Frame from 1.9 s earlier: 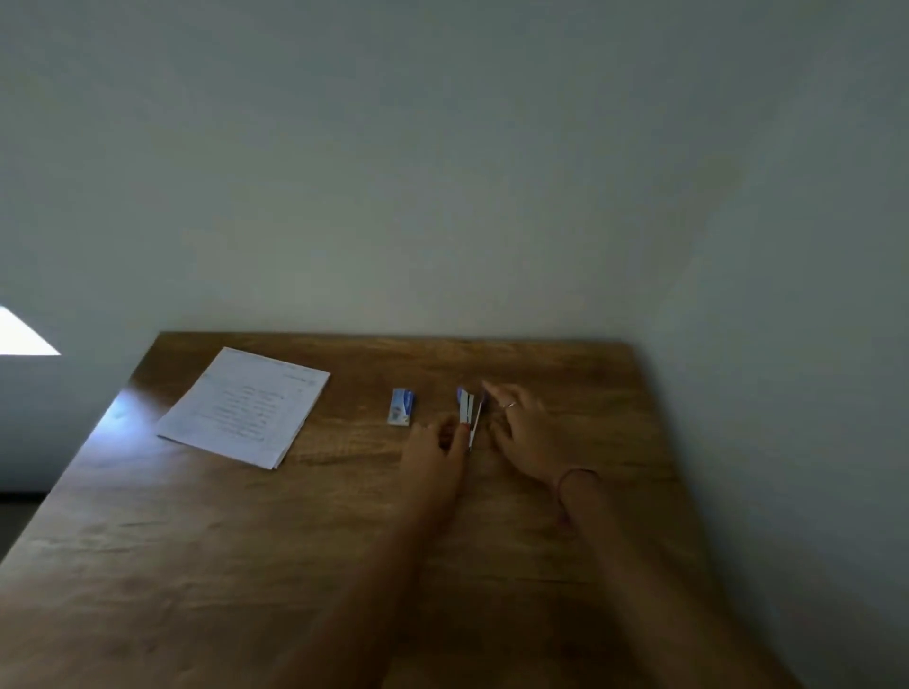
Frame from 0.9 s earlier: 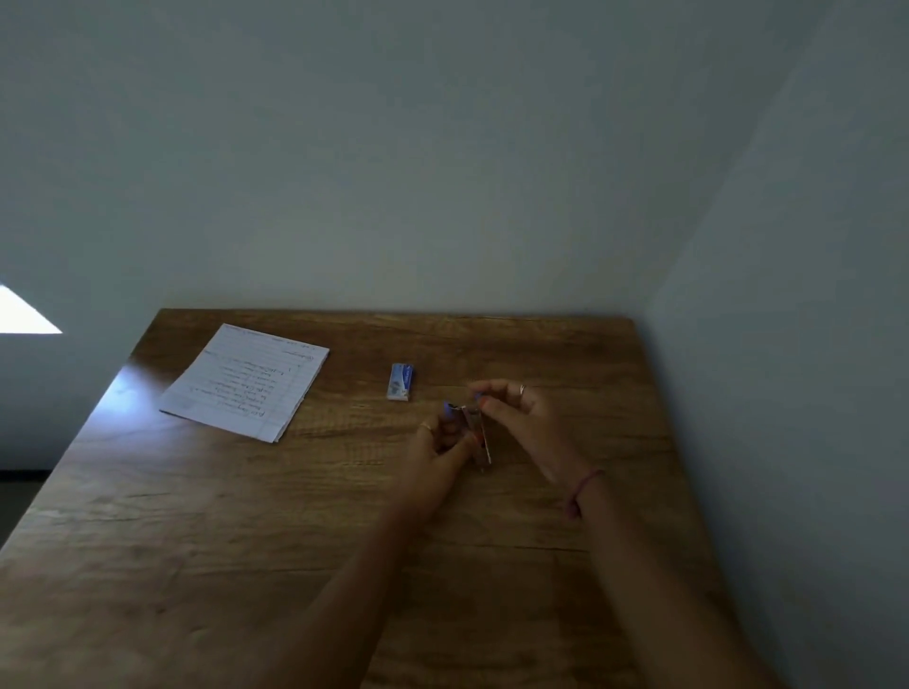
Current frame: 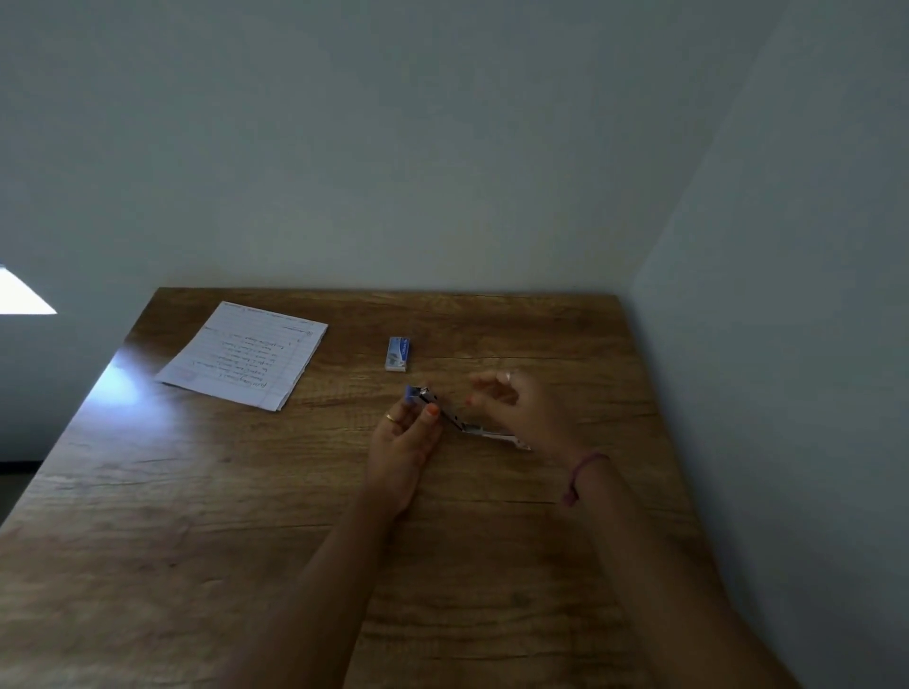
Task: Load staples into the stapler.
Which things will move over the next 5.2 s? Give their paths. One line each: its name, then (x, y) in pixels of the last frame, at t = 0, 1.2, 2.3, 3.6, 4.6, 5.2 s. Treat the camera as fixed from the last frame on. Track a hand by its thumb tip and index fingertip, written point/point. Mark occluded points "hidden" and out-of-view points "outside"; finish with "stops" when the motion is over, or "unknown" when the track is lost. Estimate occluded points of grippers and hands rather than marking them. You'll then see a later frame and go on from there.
small metal stapler with blue tips: (460, 423) (435, 411) (452, 444) (484, 454) (464, 456) (470, 460)
left hand: (434, 409)/(437, 393) (436, 424)/(446, 409) (434, 449)/(425, 428) (465, 444)/(492, 443) (461, 438)/(479, 435) (465, 444)/(476, 440)
right hand: (470, 396)/(467, 376) (427, 419)/(439, 408) (521, 407)/(522, 390) (484, 403)/(459, 397) (474, 388)/(439, 391) (466, 409)/(435, 411)

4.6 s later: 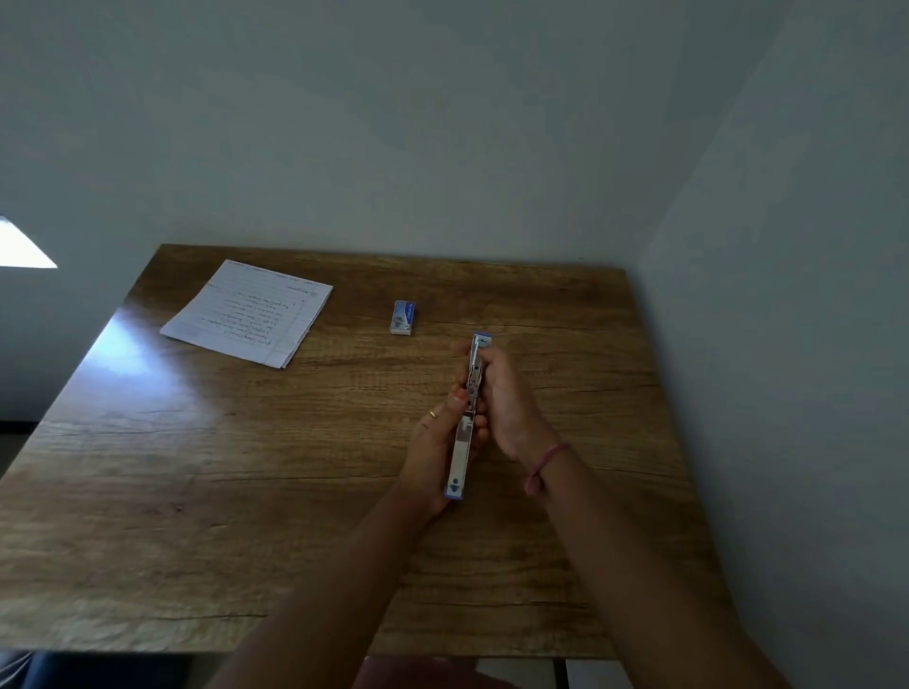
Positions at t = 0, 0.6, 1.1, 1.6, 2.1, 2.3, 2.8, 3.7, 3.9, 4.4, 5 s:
small metal stapler with blue tips: (469, 415) (474, 420) (476, 421) (475, 416) (473, 413) (475, 413) (471, 405) (478, 372) (474, 376) (472, 395) (426, 393)
left hand: (466, 396)/(484, 395) (469, 404)/(480, 400) (477, 403)/(487, 397) (475, 398)/(490, 394) (474, 396)/(493, 395) (476, 394)/(494, 395) (472, 385)/(495, 386) (466, 378)/(466, 380) (463, 380)/(460, 371) (455, 399)/(457, 380) (427, 377)/(434, 385)
right hand: (481, 348)/(446, 351) (472, 370)/(441, 370) (478, 378)/(449, 369) (479, 379)/(470, 355) (476, 375)/(471, 356) (479, 372)/(481, 347) (473, 391)/(468, 388) (517, 391)/(499, 386) (521, 390)/(509, 380) (522, 389)/(512, 378) (508, 396)/(504, 379)

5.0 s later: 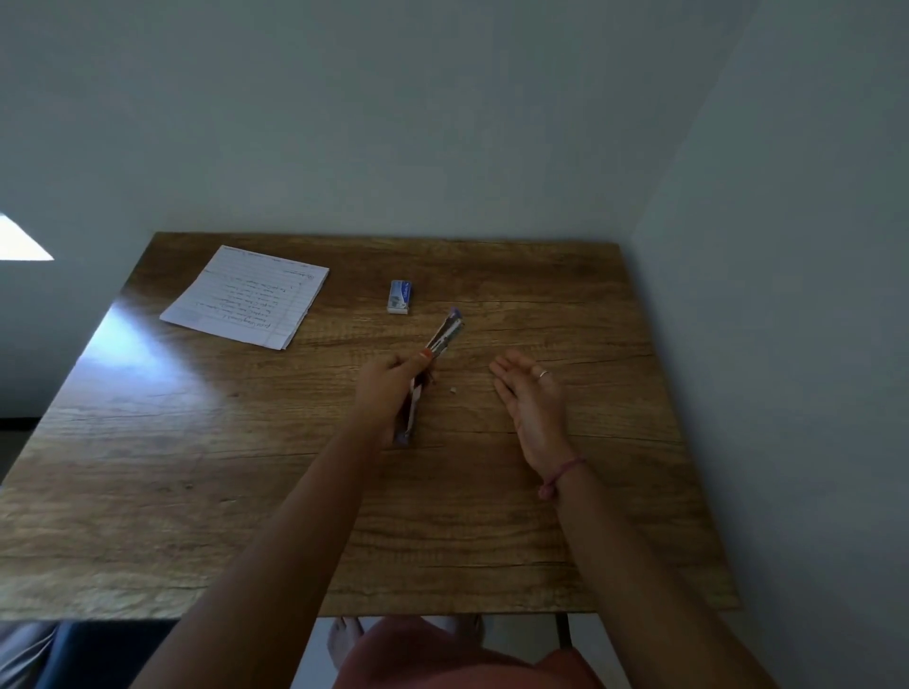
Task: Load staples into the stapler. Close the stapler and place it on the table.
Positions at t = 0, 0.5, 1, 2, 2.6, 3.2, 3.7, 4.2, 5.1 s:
small metal stapler with blue tips: (425, 369) (435, 389) (430, 390) (454, 305) (476, 304) (473, 300) stops
small blue staple box: (399, 297) (399, 297) (399, 297) (399, 297) (399, 295) (402, 302) (399, 351) (394, 356) (371, 367)
left hand: (425, 353)/(432, 361) (438, 372)/(451, 378) (435, 373)/(448, 383) (390, 298)/(406, 306) (396, 312)/(384, 281) (409, 315)/(391, 274) (407, 375)/(388, 323) (396, 364)/(381, 349) (388, 373)/(364, 345)
right hand: (504, 369)/(501, 353) (440, 398)/(451, 363) (472, 345)/(468, 318) (487, 333)/(496, 320) (492, 337)/(507, 337) (486, 334)/(500, 316) (409, 347)/(423, 329) (384, 355)/(406, 355) (372, 351)/(383, 347)

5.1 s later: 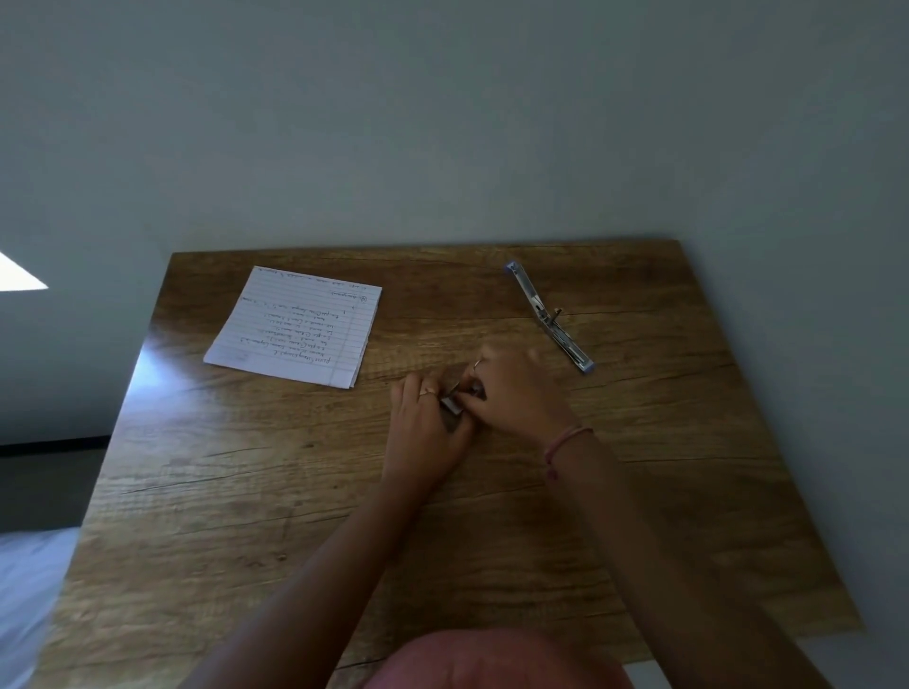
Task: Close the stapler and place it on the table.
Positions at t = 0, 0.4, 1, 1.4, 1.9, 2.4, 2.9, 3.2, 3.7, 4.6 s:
small blue staple box: (454, 402) (452, 404) (472, 378) (472, 378) (472, 378) (472, 378) (472, 376) (458, 390) (461, 384) (481, 380)
strip of staples: hidden hidden (500, 360) (518, 374) (521, 377) (521, 377) (521, 377) (521, 377) (521, 377) hidden
tiny piece of staples: (541, 418) (541, 418) (541, 418) (541, 418) (543, 420) (500, 407) (457, 395) hidden hidden hidden
left hand: (471, 407)/(438, 375) (473, 407)/(441, 368) (459, 419)/(435, 358) (455, 415)/(432, 355) (462, 414)/(438, 362) (464, 414)/(443, 378) (462, 410)/(443, 379) (458, 406)/(435, 377) (459, 404)/(437, 378) (536, 306)/(499, 282)
right hand: (454, 385)/(460, 376) (451, 379)/(465, 379) (499, 351)/(499, 356) (515, 373)/(518, 376) (542, 426)/(545, 407) (470, 391)/(468, 383) (503, 351)/(485, 336) (478, 369)/(457, 356) (540, 346)/(529, 334) (574, 379)/(575, 364)

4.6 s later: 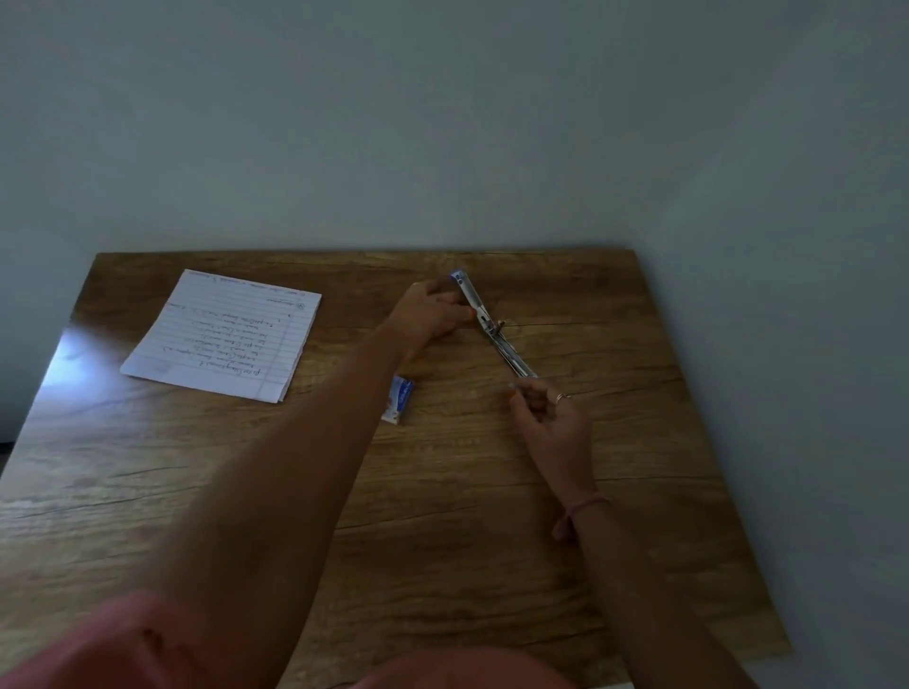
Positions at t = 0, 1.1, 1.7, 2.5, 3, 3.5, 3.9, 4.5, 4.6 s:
small metal stapler with blue tips: (491, 328) (462, 356) (443, 401) (446, 445) (447, 469) (454, 481) (454, 486) (454, 494) (454, 496)
strip of staples: hidden (527, 400) (475, 416) (475, 449) (475, 492) (477, 489) (474, 490) hidden hidden
left hand: (479, 318)/(447, 290) (439, 321)/(451, 304) (417, 352)/(433, 326) (417, 384)/(434, 355) (419, 399)/(437, 371) (427, 406)/(450, 383) (431, 413)/(453, 384) (434, 422)/(458, 391) (431, 422)/(456, 392)
right hand: (513, 395)/(513, 381) (536, 407)/(526, 396) (480, 421)/(480, 396) (476, 457)/(480, 426) (479, 489)/(467, 467) (475, 492)/(455, 470) (480, 495)/(465, 472) (477, 511)/(462, 485) (477, 509)/(462, 483)

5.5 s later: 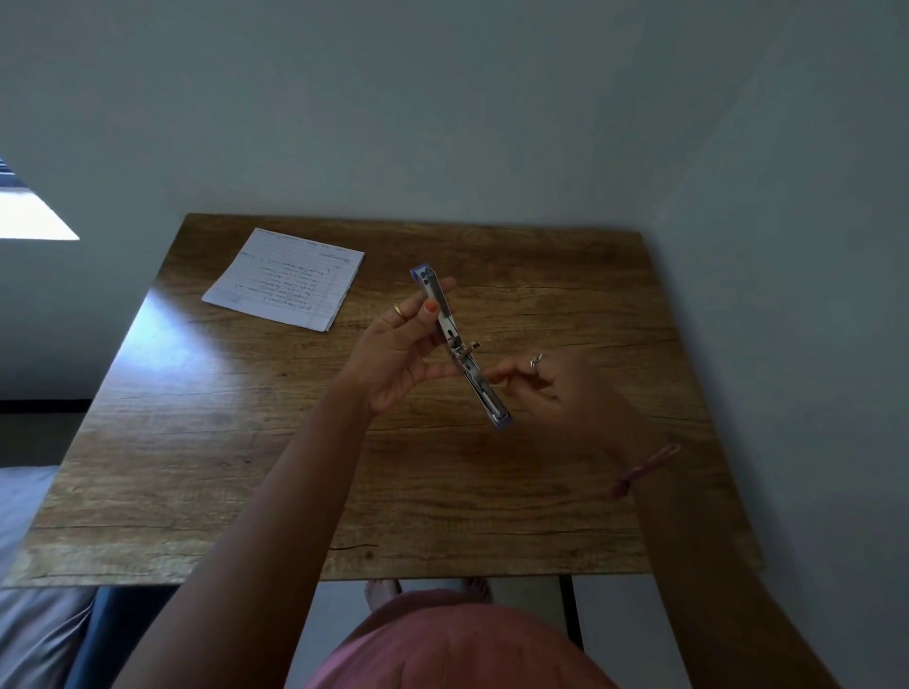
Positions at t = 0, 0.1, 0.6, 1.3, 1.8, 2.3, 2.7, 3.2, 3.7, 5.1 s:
small metal stapler with blue tips: (460, 349) (460, 345) (451, 336) (443, 321) (447, 330) (434, 329) (436, 346) (478, 359) (480, 363) (485, 343)
left hand: (441, 308)/(459, 285) (441, 308)/(460, 283) (433, 297)/(452, 274) (421, 285)/(437, 263) (430, 297)/(447, 271) (414, 299)/(426, 274) (422, 324)/(431, 308) (465, 367)/(467, 361) (469, 380)/(473, 365) (453, 349)/(432, 316)
right hand: (510, 375)/(481, 373) (510, 376)/(481, 373) (521, 389)/(485, 385) (511, 348)/(496, 342) (466, 366)/(462, 348) (500, 360)/(480, 348) (489, 369)/(488, 339) (464, 344)/(462, 339) (465, 345)/(461, 355) (463, 324)/(470, 340)

